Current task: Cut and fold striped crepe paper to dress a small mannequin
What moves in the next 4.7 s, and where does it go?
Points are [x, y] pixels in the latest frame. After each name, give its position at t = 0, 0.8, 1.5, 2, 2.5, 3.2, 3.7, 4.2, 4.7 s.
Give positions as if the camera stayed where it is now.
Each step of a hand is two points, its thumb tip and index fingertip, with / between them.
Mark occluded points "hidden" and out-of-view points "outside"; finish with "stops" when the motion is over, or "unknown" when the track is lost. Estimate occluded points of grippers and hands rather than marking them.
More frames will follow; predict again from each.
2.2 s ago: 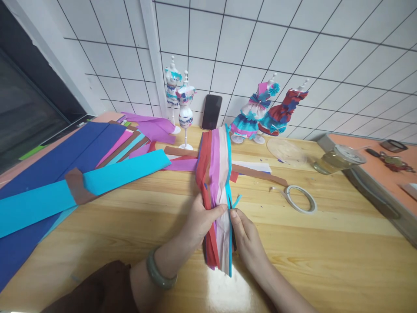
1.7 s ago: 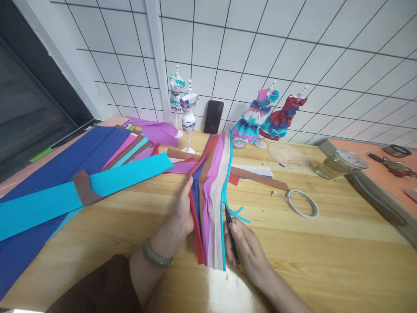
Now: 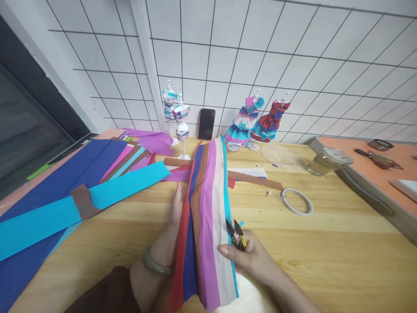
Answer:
striped crepe paper sheet: [207, 217] [210, 221] [205, 221] [211, 211] [211, 209] [208, 204] [215, 209] [221, 210] [223, 211]
yellow and black thread snips: [237, 236] [247, 218] [251, 203] [261, 123] [256, 132] [234, 143] [243, 142] [255, 141] [249, 141]
small mannequin in pink, white and turquoise dress: [245, 123] [245, 123] [245, 123] [246, 127] [214, 140] [213, 140] [221, 129] [245, 104] [243, 104]
left hand: [182, 185]/[211, 187] [201, 192]/[201, 177] [191, 193]/[192, 184] [199, 194]/[195, 180] [202, 196]/[201, 184] [200, 201]/[200, 187] [210, 209]/[212, 197] [214, 220]/[221, 202] [217, 227]/[226, 207]
right hand: [222, 247]/[242, 254] [233, 223]/[244, 238] [241, 205]/[237, 214] [249, 124]/[272, 111] [248, 133]/[257, 125] [234, 148]/[237, 146] [242, 145]/[244, 143] [252, 140]/[252, 138] [242, 139]/[242, 137]

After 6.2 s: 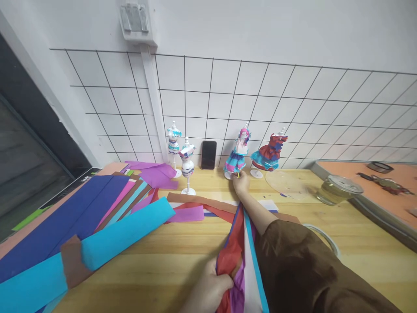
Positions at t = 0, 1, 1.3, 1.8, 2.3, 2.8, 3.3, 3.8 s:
striped crepe paper sheet: [240, 265] [244, 277] [245, 275] [264, 257] [263, 268] [257, 259] [258, 269] [252, 290]
yellow and black thread snips: hidden [243, 186] [251, 181] [278, 131] [257, 124] [246, 121] [250, 118] [267, 123]
small mannequin in pink, white and turquoise dress: hidden [243, 162] [247, 162] [250, 165] [245, 158] [238, 153] [240, 153] [242, 154]
left hand: [233, 287]/[241, 260] [233, 290]/[242, 257] [233, 290]/[242, 258] [249, 290]/[249, 271] [249, 307]/[257, 286] [248, 302]/[255, 286] [250, 298]/[254, 279] [250, 292]/[251, 270]

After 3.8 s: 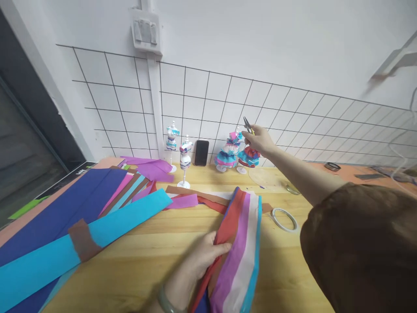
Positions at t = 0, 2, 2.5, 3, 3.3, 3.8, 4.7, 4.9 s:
striped crepe paper sheet: [236, 248] [204, 246] [204, 246] [204, 246] [207, 250] [225, 273] [207, 262] [199, 262]
yellow and black thread snips: [249, 127] [277, 242] stops
left hand: [234, 248]/[235, 237] [186, 209]/[196, 204] unknown

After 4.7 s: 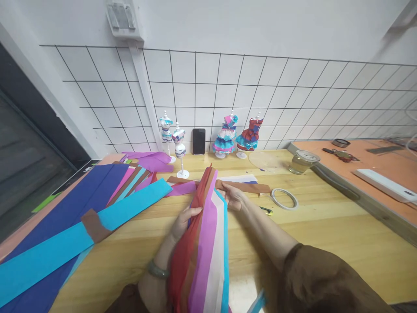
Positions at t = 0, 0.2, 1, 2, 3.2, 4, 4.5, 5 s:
striped crepe paper sheet: [205, 239] [198, 239] [201, 232] [219, 233] [213, 229] stops
yellow and black thread snips: [266, 210] [266, 210] [266, 210] [266, 210] [266, 210] [250, 201] [235, 206] [234, 208]
left hand: [202, 209]/[209, 204] [192, 207]/[199, 199] [194, 199]/[204, 194] [208, 216]/[213, 205] [210, 205]/[208, 201] [211, 208]/[208, 203] stops
right hand: [221, 184]/[215, 188] [222, 178]/[217, 179] [219, 180]/[216, 177] [229, 217]/[227, 221] [226, 225]/[220, 219] [251, 203]/[250, 209] [221, 223]/[225, 225] [224, 217]/[223, 219]

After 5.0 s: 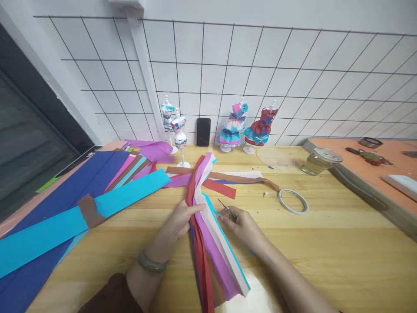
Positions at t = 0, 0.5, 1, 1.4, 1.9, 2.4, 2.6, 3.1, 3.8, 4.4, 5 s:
yellow and black thread snips: [229, 212] [218, 215] [216, 216] [210, 211] [205, 209] [205, 208] stops
right hand: [221, 216]/[220, 217] [224, 216]/[222, 228] [220, 212]/[218, 228] [221, 211]/[216, 225] [220, 212]/[213, 221] [220, 211]/[216, 223] stops

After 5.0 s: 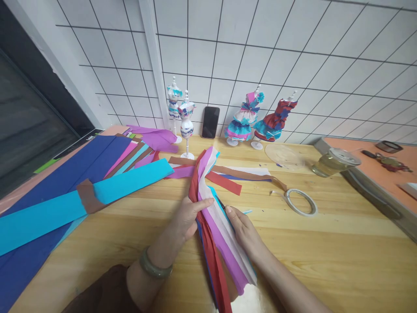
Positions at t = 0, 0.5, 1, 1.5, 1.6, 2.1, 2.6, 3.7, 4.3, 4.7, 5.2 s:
yellow and black thread snips: [223, 206] [222, 211] [219, 217] [223, 217] [221, 217] [220, 223] [220, 215] [222, 209] stops
left hand: [217, 201]/[213, 190] [203, 186]/[205, 186] [208, 192]/[210, 186] [203, 185]/[204, 178] [205, 187]/[204, 178] [207, 189]/[203, 179] [205, 188]/[198, 176] [215, 197]/[206, 184] [217, 198]/[208, 186] stops
right hand: [227, 206]/[221, 219] [225, 210]/[219, 222] [221, 216]/[221, 231] [227, 211]/[212, 205] [225, 213]/[211, 212] [221, 216]/[217, 231] [221, 213]/[213, 222] [225, 209]/[213, 214] [224, 208]/[212, 211] [224, 208]/[213, 213] [224, 208]/[216, 217]

